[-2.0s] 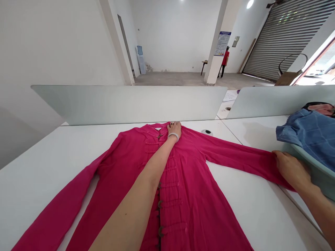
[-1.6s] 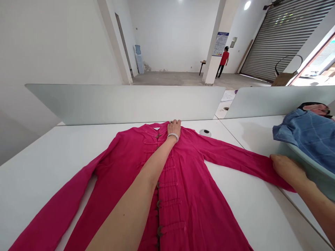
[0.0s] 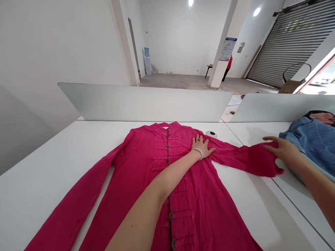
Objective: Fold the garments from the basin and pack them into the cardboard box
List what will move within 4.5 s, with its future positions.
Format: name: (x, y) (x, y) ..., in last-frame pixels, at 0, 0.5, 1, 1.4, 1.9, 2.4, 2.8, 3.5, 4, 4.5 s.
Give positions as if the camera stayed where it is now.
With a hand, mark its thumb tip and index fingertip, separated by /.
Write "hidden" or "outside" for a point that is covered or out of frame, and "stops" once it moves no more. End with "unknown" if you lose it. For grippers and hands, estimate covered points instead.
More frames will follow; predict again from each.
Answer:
magenta buttoned shirt: (169, 192) (153, 211) (165, 194) (166, 192) (166, 191) (165, 191) (165, 194) (164, 197) (164, 200) (154, 215)
left hand: (216, 148)/(208, 139) (170, 126)/(174, 129) unknown
right hand: (265, 145)/(264, 140) (163, 105)/(163, 100) (191, 136)/(189, 135) (201, 141)/(201, 135) (200, 141)/(200, 135) (192, 141)/(191, 140) (191, 143)/(190, 140) (191, 143)/(190, 140) (191, 142)/(190, 140) (83, 183)/(83, 178)

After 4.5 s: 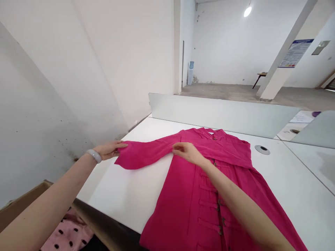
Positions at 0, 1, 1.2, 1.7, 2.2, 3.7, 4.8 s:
magenta buttoned shirt: (209, 190) (213, 192) (214, 191) (213, 189) (212, 184) (214, 193) (218, 200)
left hand: (131, 146)/(128, 147) (182, 154)/(184, 145) (181, 151)/(186, 146) (190, 140)/(191, 137) (185, 134)/(185, 133) (196, 154)/(193, 145) outside
right hand: (173, 151)/(170, 149) (247, 156)/(246, 151) (244, 149)/(244, 142) (243, 147)/(244, 144) (246, 146)/(243, 141) (236, 162)/(237, 153) outside

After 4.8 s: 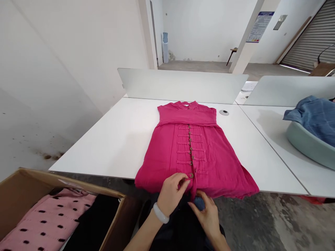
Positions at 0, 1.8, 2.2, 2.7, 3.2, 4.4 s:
left hand: (189, 181)/(190, 182) (187, 208)/(186, 202) (189, 210)/(188, 203) (186, 206)/(185, 201) (157, 188)/(149, 179) (157, 194)/(155, 190)
right hand: (192, 200)/(195, 195) (191, 208)/(190, 202) (189, 209)/(189, 208) (191, 208)/(190, 204) (227, 195)/(224, 193) (243, 205)/(242, 199)

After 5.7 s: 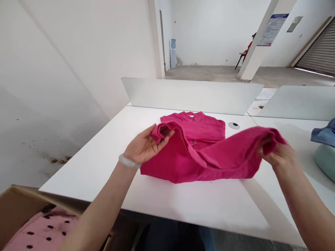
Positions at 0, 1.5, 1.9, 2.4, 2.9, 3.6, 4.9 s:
magenta buttoned shirt: (198, 153) (193, 143) (192, 140) (193, 138) stops
left hand: (157, 125)/(167, 124) (167, 113)/(167, 111) (173, 120)/(171, 116) (169, 127)/(165, 123) (171, 129)/(168, 123) (171, 141)/(168, 132) (195, 133)/(194, 128)
right hand: (257, 122)/(254, 125) (214, 115)/(212, 112) (207, 123)/(207, 120) (215, 133)/(217, 129) (213, 133)/(215, 129) (219, 146)/(221, 138) (225, 133)/(223, 138)

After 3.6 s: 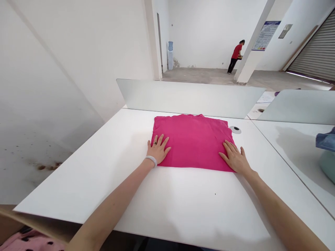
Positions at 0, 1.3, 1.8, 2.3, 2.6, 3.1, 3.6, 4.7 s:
magenta buttoned shirt: (194, 144) (196, 144) (186, 143) (175, 143) (174, 143) (164, 143) (166, 145) (189, 162)
left hand: (170, 147)/(167, 137) (196, 139)/(194, 132) (187, 139)/(187, 133) (164, 138)/(158, 136) (172, 152)/(162, 140) (148, 152)/(145, 154) (149, 158)/(148, 159) (162, 173)/(163, 173)
right hand: (221, 152)/(223, 143) (228, 138)/(225, 143) unknown

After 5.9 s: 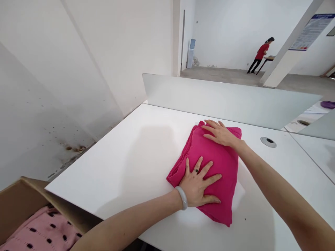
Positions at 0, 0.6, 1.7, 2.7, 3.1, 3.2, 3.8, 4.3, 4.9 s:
magenta buttoned shirt: (209, 166) (210, 168) (210, 168) (215, 178) (215, 180) (214, 180) (214, 180) (214, 181) (130, 235)
left hand: (222, 205)/(223, 175) (223, 202)/(221, 173) (205, 181)/(197, 160) (204, 163)/(204, 159) (202, 165)/(205, 156) (201, 164)/(204, 156) (201, 164)/(205, 157) (201, 164)/(204, 155) (104, 206)/(128, 176)
right hand: (206, 135)/(201, 127) (224, 134)/(221, 128) (223, 150)/(220, 145) (235, 154)/(231, 157) (233, 153)/(228, 153) (232, 153)/(228, 152) (231, 154)/(229, 152) (231, 155)/(228, 152) (174, 184)/(176, 171)

